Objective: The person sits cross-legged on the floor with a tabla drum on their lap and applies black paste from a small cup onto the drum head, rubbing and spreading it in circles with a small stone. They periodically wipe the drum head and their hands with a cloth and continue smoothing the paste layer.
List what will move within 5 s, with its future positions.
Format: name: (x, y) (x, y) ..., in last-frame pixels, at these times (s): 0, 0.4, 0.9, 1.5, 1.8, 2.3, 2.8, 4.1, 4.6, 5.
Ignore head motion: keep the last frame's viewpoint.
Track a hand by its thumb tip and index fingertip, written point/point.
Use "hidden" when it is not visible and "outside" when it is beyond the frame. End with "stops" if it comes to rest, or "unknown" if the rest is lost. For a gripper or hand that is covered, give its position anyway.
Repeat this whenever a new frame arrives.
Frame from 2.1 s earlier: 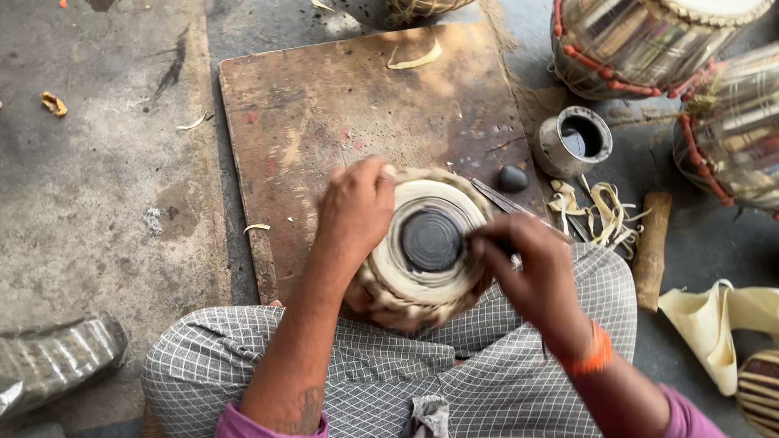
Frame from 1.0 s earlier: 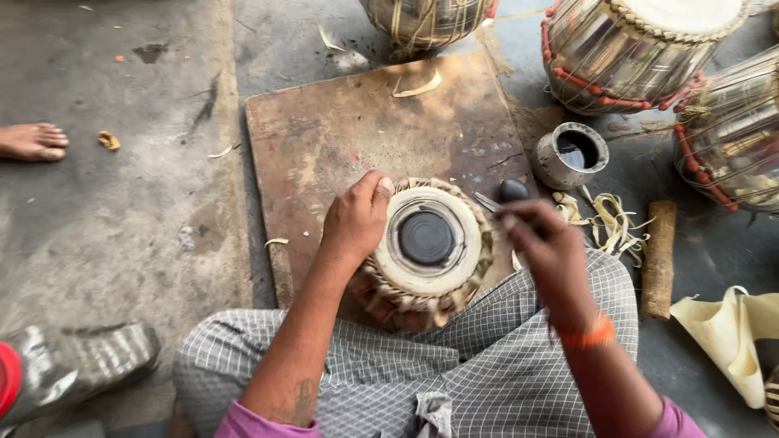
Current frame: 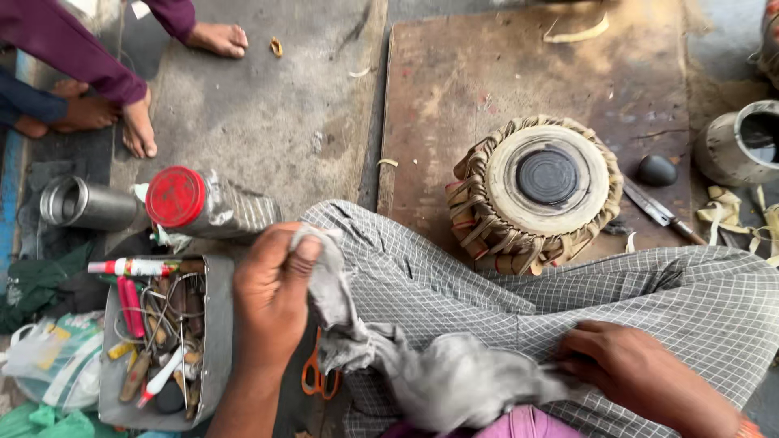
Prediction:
small tabla drum with leather straps: (537, 191) (537, 191) (537, 191) (537, 191) (537, 191) (537, 191) (537, 191) (551, 212) (555, 217) (546, 210)
grey wiping cloth: (420, 359) (413, 309) (393, 293) (399, 320) (433, 304) (554, 321) (668, 357) (621, 304) (615, 289) (630, 290)
left hand: (317, 240)/(321, 238) (317, 225)/(346, 220) (117, 217)/(134, 222) (129, 239)/(191, 282) (102, 212)/(176, 250) (342, 154)/(375, 182) (557, 357)/(565, 354) (560, 175)/(569, 175) (553, 172)/(557, 175) (503, 156)/(509, 156)
right hand: (563, 368)/(560, 353) (458, 329)/(451, 288) (643, 389)/(623, 380) (431, 318)/(434, 307) (624, 334)/(606, 343) outside outside (643, 286)/(613, 251) (613, 320)/(604, 291) (564, 322)/(541, 294)

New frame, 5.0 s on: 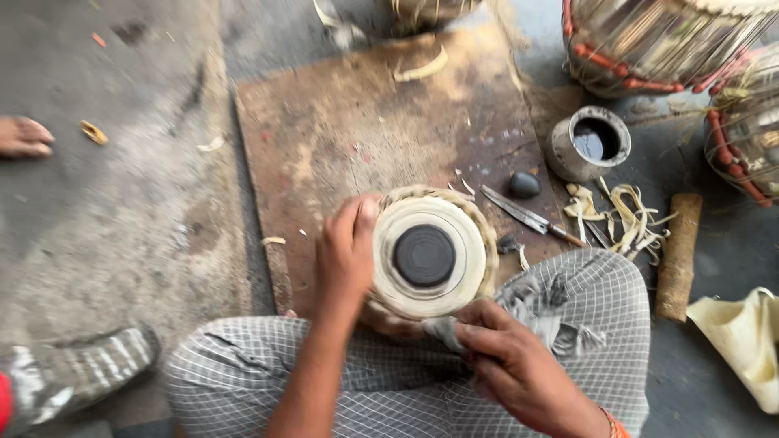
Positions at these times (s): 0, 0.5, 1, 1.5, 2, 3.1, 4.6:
small tabla drum with leather straps: (424, 262) (437, 287) (437, 287) (437, 287) (413, 233) (432, 284) (428, 260)
grey wiping cloth: (517, 314) (544, 352) (547, 381) (510, 380) (561, 348) (511, 311) (506, 323)
left hand: (373, 205)/(380, 199) (520, 405)/(515, 378) (506, 410)/(487, 392) (450, 303)/(458, 322) (378, 167)/(378, 142) (418, 212)/(430, 202) (390, 233)/(366, 202)
right hand: (474, 356)/(448, 333) (572, 370)/(554, 376) (588, 394)/(560, 370) (630, 405)/(552, 381) (645, 335)/(600, 292) (497, 273)/(468, 254) (557, 313)/(518, 296)

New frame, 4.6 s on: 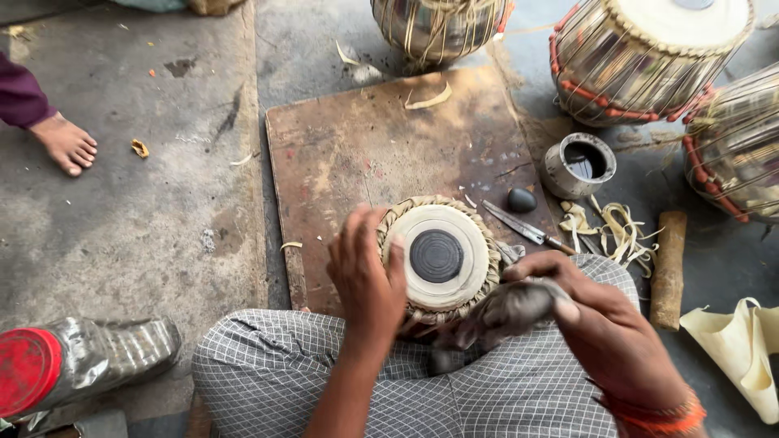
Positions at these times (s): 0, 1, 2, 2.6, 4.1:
small tabla drum with leather straps: (435, 265) (436, 243) (434, 269) (444, 292) (427, 259)
grey wiping cloth: (505, 316) (542, 331) (535, 348) (536, 356) (544, 353)
left hand: (401, 240)/(380, 213) (516, 315)/(498, 306) (423, 204)/(432, 196) (427, 229)/(441, 222) (512, 342)/(508, 334)
right hand: (549, 306)/(515, 293) (627, 342)/(545, 303) (504, 259)/(486, 230) (504, 298)/(477, 276) (576, 332)/(544, 327)

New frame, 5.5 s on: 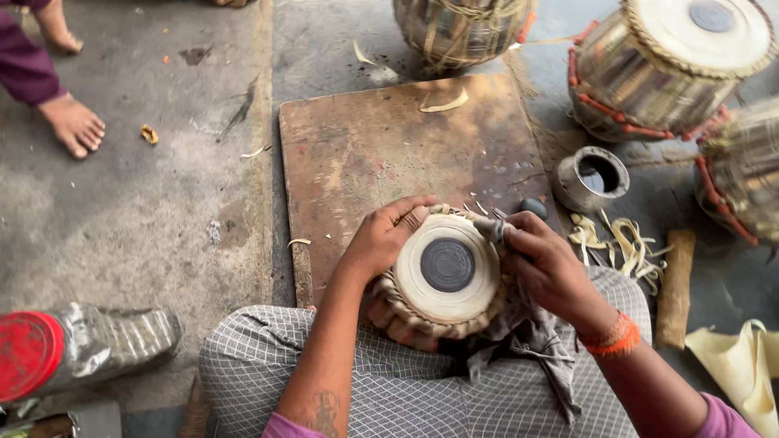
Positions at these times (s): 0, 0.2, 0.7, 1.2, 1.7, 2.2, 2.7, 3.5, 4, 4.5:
small tabla drum with leather straps: (439, 276) (443, 287) (447, 292) (444, 276) (454, 269) (454, 269) (441, 270) (453, 292) (452, 284) (460, 285)
grey wiping cloth: (529, 335) (532, 344) (527, 301) (541, 315) (595, 327) (601, 384) (569, 325) (527, 300) (530, 340) (534, 294)
left hand: (426, 212)/(432, 202) (420, 221)/(433, 213) (413, 230)/(421, 223) (423, 215)/(413, 192) (579, 317)/(562, 315) (603, 321)/(601, 287) (426, 197)/(430, 194) (435, 227)/(444, 219) (436, 217)/(446, 205) (434, 223)/(444, 216)
right hand: (504, 252)/(494, 235) (488, 268)/(466, 245) (502, 344)/(482, 331) (562, 307)/(538, 292) (648, 312)/(601, 287) (623, 415)/(613, 369) (586, 314)/(584, 251) (507, 342)/(493, 306) (476, 254)/(472, 227) (454, 336)/(439, 311)

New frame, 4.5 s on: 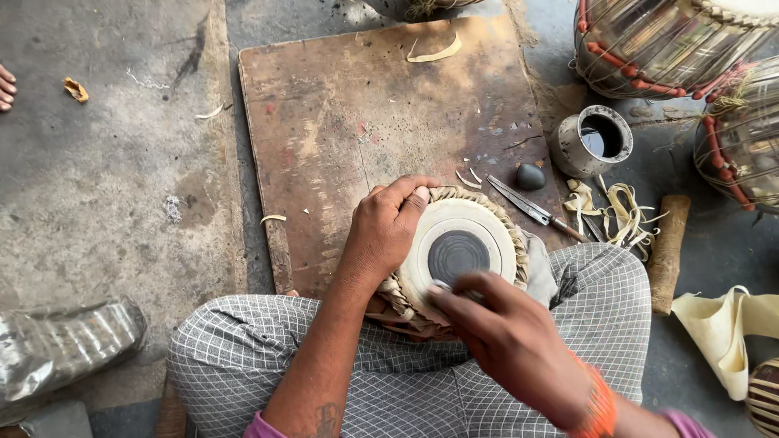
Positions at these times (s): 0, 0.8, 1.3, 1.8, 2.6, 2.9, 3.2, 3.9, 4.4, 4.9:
small tabla drum with leather straps: (453, 263) (444, 254) (434, 259) (434, 259) (434, 259) (434, 259) (434, 259) (434, 259) (434, 257) (430, 262)
grey wiping cloth: (536, 274) (515, 304) (461, 408) (401, 407) stops
small black-stained rag scrap: hidden hidden (510, 231) (546, 189) (592, 136) (585, 131) (603, 125) (624, 115) (606, 141) (503, 138)
left hand: (422, 190)/(432, 181) (405, 180)/(406, 168) (498, 436)/(494, 418) (297, 357)/(280, 355) (349, 162)/(343, 165) (350, 168)/(344, 171) (358, 163)/(352, 168) (391, 160)/(386, 156) (418, 190)/(418, 166) (493, 165)/(477, 114)
right hand: (445, 317)/(430, 292) (502, 285)/(512, 278) (566, 237)/(567, 229) (467, 221)/(466, 211) (579, 127)/(580, 124) (576, 128)/(580, 119) (598, 96)/(609, 104) (607, 97)/(615, 96) (608, 132)/(604, 123) (515, 137)/(515, 124)

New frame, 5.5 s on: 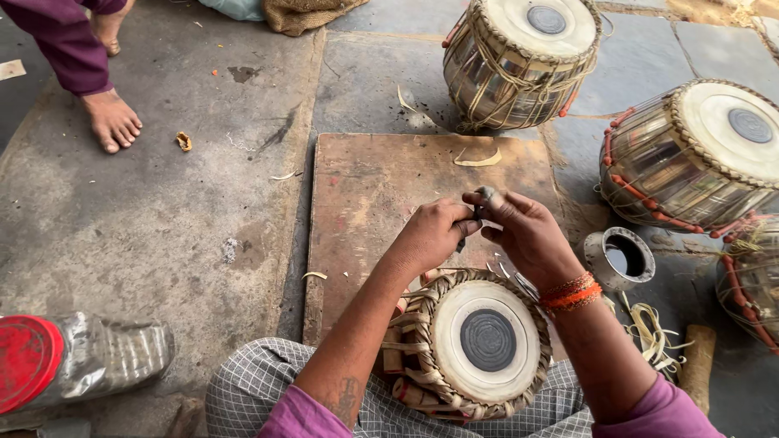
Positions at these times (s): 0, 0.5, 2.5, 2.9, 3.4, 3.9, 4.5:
small black-stained rag scrap: (471, 223) (470, 204) hidden (630, 236) (591, 256) (534, 286) (485, 312)
left hand: (475, 226)/(473, 220) (470, 212)/(462, 203) outside/(300, 430) outside/(324, 421) outside/(353, 424) (472, 258)/(479, 265) (480, 264)/(487, 268)
right hand: (495, 203)/(481, 202) (479, 198)/(473, 197) (594, 245)/(602, 247) (614, 226)/(616, 224) (625, 235)/(620, 222) (538, 293)/(533, 278) (495, 321)/(486, 303)

